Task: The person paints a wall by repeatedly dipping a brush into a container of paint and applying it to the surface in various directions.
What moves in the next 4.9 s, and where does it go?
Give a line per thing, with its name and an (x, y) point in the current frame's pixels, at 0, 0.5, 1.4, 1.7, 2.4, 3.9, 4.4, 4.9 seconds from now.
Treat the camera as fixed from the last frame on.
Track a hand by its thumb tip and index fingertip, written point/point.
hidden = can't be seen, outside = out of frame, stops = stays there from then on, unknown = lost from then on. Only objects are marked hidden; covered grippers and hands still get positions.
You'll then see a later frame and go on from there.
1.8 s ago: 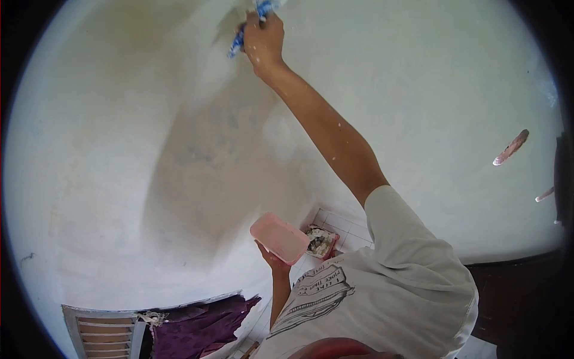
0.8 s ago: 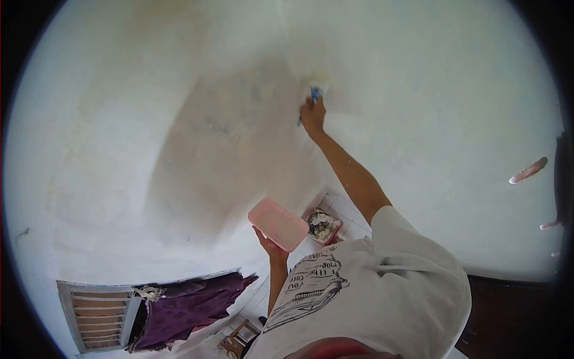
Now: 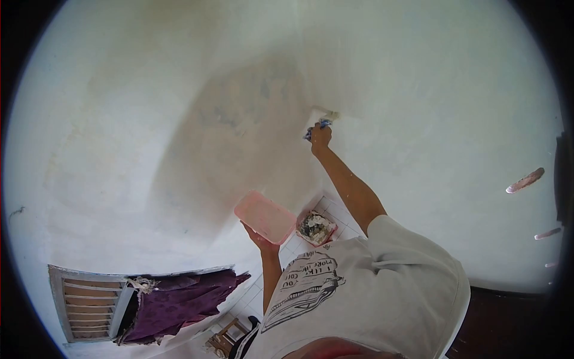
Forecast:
blue-handled paintbrush: (322, 124) (324, 98) (321, 89) (318, 77) (327, 103) (292, 71) (278, 42) (305, 106)
pink plastic paint container: (265, 218) (262, 210) (270, 216) (270, 215) (273, 220) (269, 224) (268, 225) (264, 230)
left hand: (243, 220)/(254, 205) (240, 217)/(248, 199) (246, 216)/(260, 202) (248, 215)/(262, 200) (249, 218)/(264, 204) (245, 225)/(262, 210) (247, 226)/(260, 213) (246, 230)/(256, 217)
right hand: (315, 120)/(313, 120) (317, 99)/(317, 95) (314, 84)/(312, 87) (310, 78)/(309, 76) (318, 106)/(318, 102) (284, 72)/(281, 79) (274, 49)/(270, 54) (302, 99)/(300, 99)

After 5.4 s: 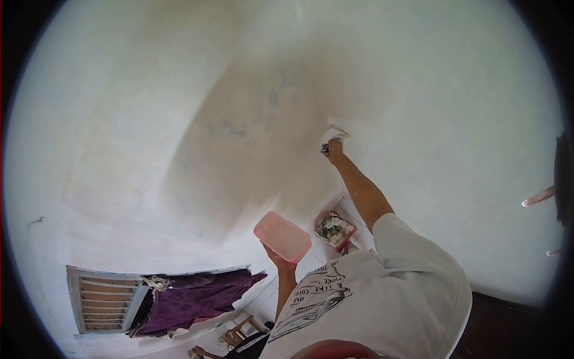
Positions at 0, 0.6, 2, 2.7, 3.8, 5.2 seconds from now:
blue-handled paintbrush: (333, 140) (328, 125) (344, 139) (355, 119) (358, 160) (333, 83)
pink plastic paint container: (283, 237) (280, 238) (285, 248) (295, 234) (306, 228) (306, 227)
left hand: (263, 238)/(275, 224) (261, 241)/(272, 226) (262, 249)/(275, 233) (273, 232)/(288, 220) (286, 219)/(305, 212) (289, 218)/(308, 209)
right hand: (323, 134)/(321, 138) (322, 127)/(319, 131) (338, 141)/(334, 143) (344, 124)/(341, 127) (356, 151)/(349, 153) (325, 82)/(318, 83)

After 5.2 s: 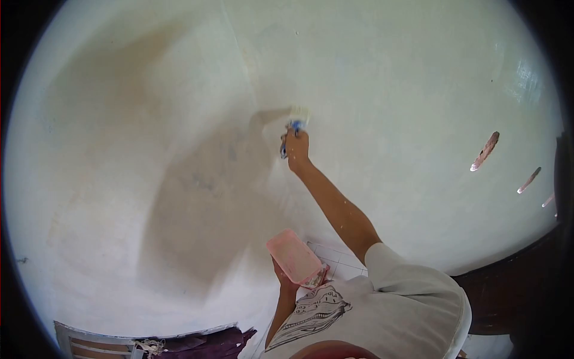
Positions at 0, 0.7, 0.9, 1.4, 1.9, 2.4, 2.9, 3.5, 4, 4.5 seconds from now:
blue-handled paintbrush: (295, 127) (335, 166) (336, 191) (337, 204) (351, 212) (353, 241) (382, 240) (392, 245) (393, 251) (383, 253)
pink plastic paint container: (294, 257) (288, 259) (287, 259) (288, 263) (298, 266) (308, 262) (353, 247) (364, 245) (367, 249) (372, 253)
left hand: (276, 253)/(292, 241) (271, 257)/(285, 244) (269, 258)/(283, 244) (271, 261)/(284, 246) (293, 253)/(304, 246) (302, 252)/(315, 241) (334, 236)/(353, 229) (348, 232)/(363, 224) (355, 233)/(370, 229) (355, 238)/(373, 235)
right hand: (289, 126)/(282, 128) (330, 170)/(325, 173) (332, 190)/(326, 193) (335, 205)/(332, 211) (354, 215)/(351, 231) (357, 244)/(357, 251) (388, 248)/(389, 245) (401, 253)/(400, 247) (404, 255)/(403, 250) (393, 256)/(389, 253)

